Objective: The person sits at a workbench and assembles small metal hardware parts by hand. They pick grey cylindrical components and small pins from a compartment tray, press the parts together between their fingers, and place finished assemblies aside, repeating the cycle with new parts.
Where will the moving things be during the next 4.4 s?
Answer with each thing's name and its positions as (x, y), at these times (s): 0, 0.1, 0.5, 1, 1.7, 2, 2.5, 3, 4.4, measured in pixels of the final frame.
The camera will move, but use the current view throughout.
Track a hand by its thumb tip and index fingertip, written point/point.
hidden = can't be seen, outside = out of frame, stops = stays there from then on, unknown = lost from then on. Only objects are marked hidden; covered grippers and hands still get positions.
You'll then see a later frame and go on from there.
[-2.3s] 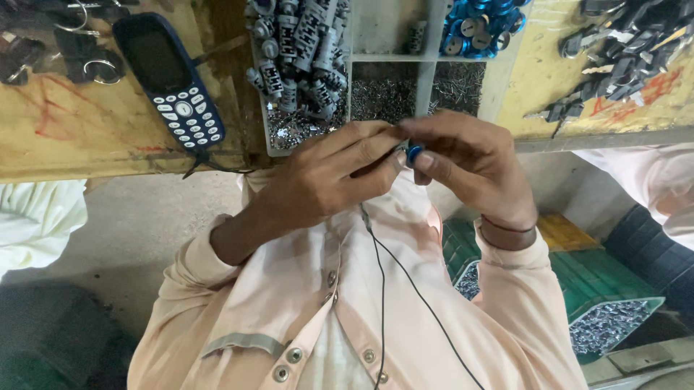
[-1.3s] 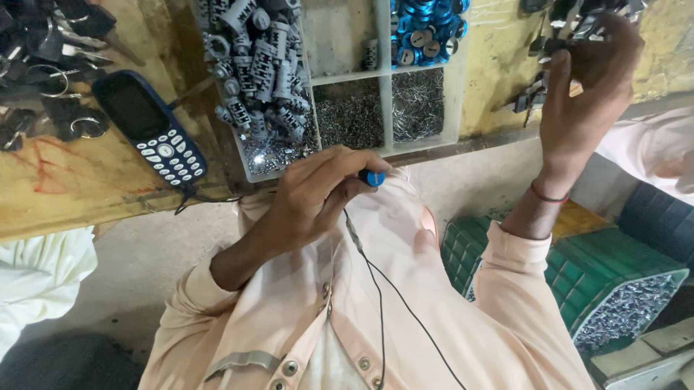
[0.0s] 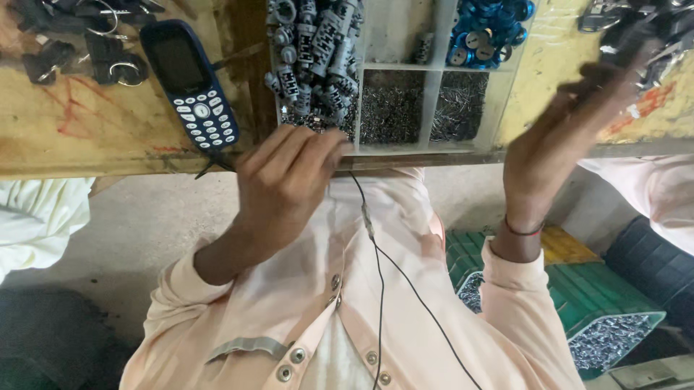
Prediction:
grey lock cylinder with blue cap: (517, 63) (528, 52) stops
left hand: (343, 146)/(340, 132) (328, 149)/(325, 130) (330, 139)/(324, 136) (392, 148)/(399, 134) (394, 157)/(392, 141) (395, 167)/(402, 155) (392, 165)/(391, 157) (393, 162)/(391, 153) (436, 166)/(436, 153)
right hand: (576, 108)/(637, 71) (540, 101)/(564, 76) (392, 120)/(396, 109) (422, 153)/(416, 150) (409, 146)/(415, 138) (429, 160)/(412, 161) (414, 153)/(420, 130) (466, 114)/(474, 109) (441, 167)/(443, 163)

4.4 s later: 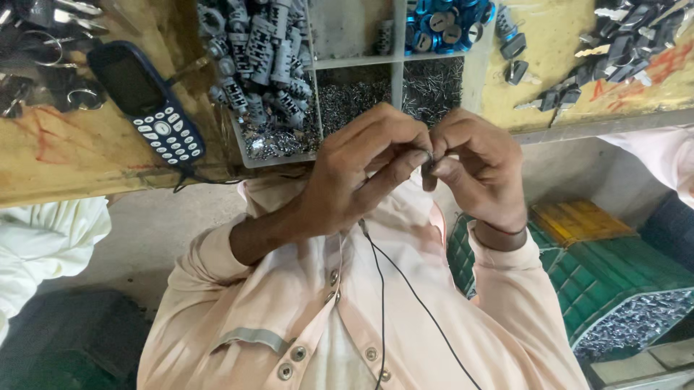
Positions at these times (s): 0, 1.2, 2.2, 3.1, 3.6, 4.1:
grey slotted lock cylinder: (384, 37) (398, 129) (388, 131) (381, 152) (382, 157) (394, 144)
left hand: (417, 158)/(418, 143) (372, 136)/(385, 133) (376, 140)/(370, 142) (389, 160)/(387, 145) (386, 165)/(383, 150) (386, 161)/(383, 155)
right hand: (428, 156)/(430, 152) (409, 125)/(406, 93) (415, 122)/(389, 107) (463, 2)/outside outside (427, 145)/(434, 126)

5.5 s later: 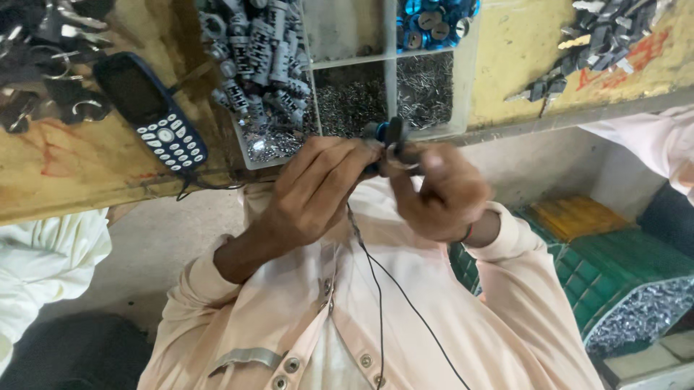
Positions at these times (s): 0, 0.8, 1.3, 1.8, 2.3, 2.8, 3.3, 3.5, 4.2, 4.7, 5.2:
grey lock cylinder with blue cap: (376, 132) (417, 102) hidden hidden hidden hidden hidden hidden hidden hidden hidden
black-headed keys on a ring: (398, 143) (422, 130) hidden hidden hidden hidden hidden hidden hidden hidden hidden
grey slotted lock cylinder: (371, 166) (421, 115) hidden hidden hidden hidden hidden hidden hidden hidden hidden
left hand: (359, 167)/(365, 144) (345, 193)/(336, 184) (289, 148)/(290, 141) (335, 152)/(338, 134) (365, 136)/(372, 121) (363, 141)/(371, 121) (358, 141)/(361, 123) (360, 138)/(366, 119) (371, 141)/(369, 130) (363, 138)/(367, 129) (370, 148)/(379, 145)
right hand: (390, 163)/(418, 147) (394, 123)/(419, 42) (366, 113)/(376, 103) (377, 118)/(376, 110) (388, 123)/(381, 126) (390, 128)/(383, 131) (388, 120)/(384, 115) (398, 123)/(395, 111) (438, 111)/(446, 102) (385, 134)/(395, 127) (394, 140)/(411, 133)

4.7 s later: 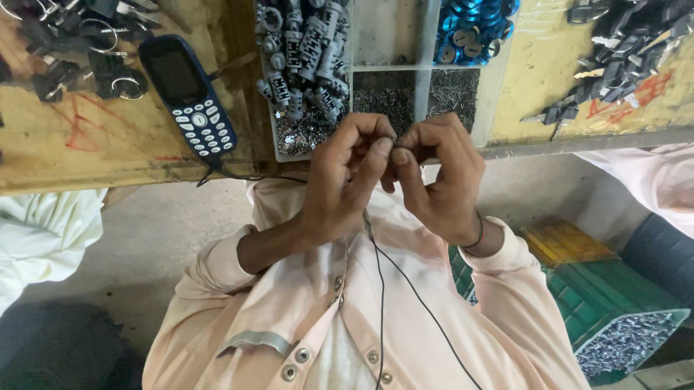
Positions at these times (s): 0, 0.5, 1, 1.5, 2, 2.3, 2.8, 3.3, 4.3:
grey slotted lock cylinder: hidden hidden hidden (414, 57) (399, 143) (394, 149) (398, 151) (397, 151) (392, 188)
left hand: (385, 145)/(388, 137) (391, 155)/(399, 154) (387, 165)/(388, 156) (386, 171)/(389, 165) (382, 152)/(376, 149) (383, 152)/(373, 153) (382, 156)/(375, 159) (396, 170)/(389, 142) (389, 198)/(388, 192)
right hand: (405, 143)/(416, 138) (411, 150)/(429, 145) (402, 162)/(410, 136) (410, 69)/(412, 40) (412, 136)/(400, 121) (411, 146)/(394, 131) (416, 146)/(398, 135) (394, 158)/(400, 132) (435, 18)/(416, 0)

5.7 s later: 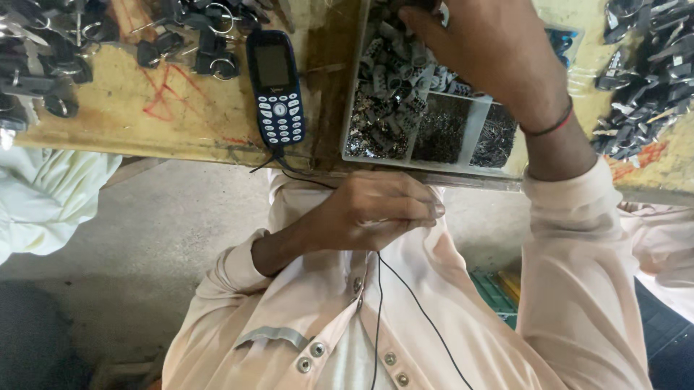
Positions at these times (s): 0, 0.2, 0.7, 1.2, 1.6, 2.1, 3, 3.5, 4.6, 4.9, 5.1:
grey slotted lock cylinder: hidden hidden hidden hidden (424, 209) (436, 253) (432, 247) (433, 249) (430, 245) (430, 221) (430, 205)
handful of grey lock cylinders: (380, 125) (380, 125) (380, 125) (380, 125) (380, 125) (380, 125) (380, 128) (377, 127) (400, 118) hidden hidden
left hand: (423, 224)/(432, 219) (419, 223)/(431, 217) (416, 227)/(426, 219) (416, 232)/(430, 227) (392, 220)/(419, 216) (408, 261)/(436, 260) (411, 259)/(450, 261) (414, 261)/(450, 264) (410, 259)/(444, 261) (429, 220)/(445, 228) (433, 184)/(445, 180)

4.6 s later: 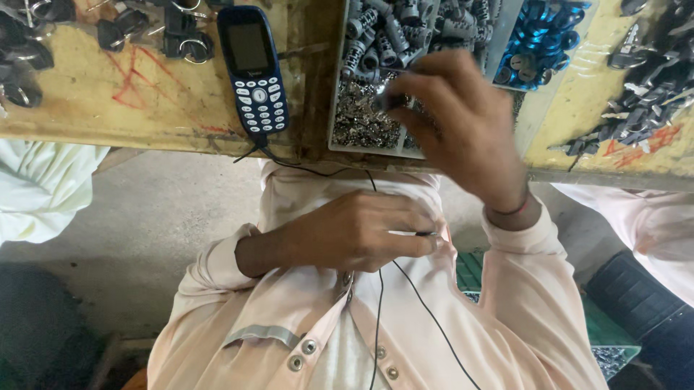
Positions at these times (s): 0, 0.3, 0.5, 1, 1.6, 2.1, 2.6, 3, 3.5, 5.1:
grey slotted lock cylinder: (426, 233) (424, 207) (423, 191) (420, 153) (426, 157) (416, 182) (400, 162) (408, 164) (606, 72) outside
blue metal cap: hidden hidden hidden hidden (436, 155) (408, 183) (391, 169) (401, 164) hidden outside
black-headed keys on a ring: hidden hidden (592, 150) (592, 150) (592, 150) (592, 150) (583, 162) (489, 186) (587, 114) outside
left hand: (406, 247)/(440, 250) (426, 207)/(442, 215) (431, 169)/(444, 164) (415, 164)/(427, 161) (423, 175)/(425, 162) (413, 191)/(438, 176) (422, 168)/(433, 153) (424, 172)/(441, 153) (389, 193)/(381, 158) (264, 119)/(256, 81)
right hand: (398, 106)/(400, 82) (587, 46)/(615, 16) (555, 74)/(566, 47) (511, 61)/(518, 58) (458, 167)/(456, 147) (429, 187)/(439, 139) (563, 167)/(573, 159) (468, 175)/(488, 165) (521, 106)/(559, 62) unknown

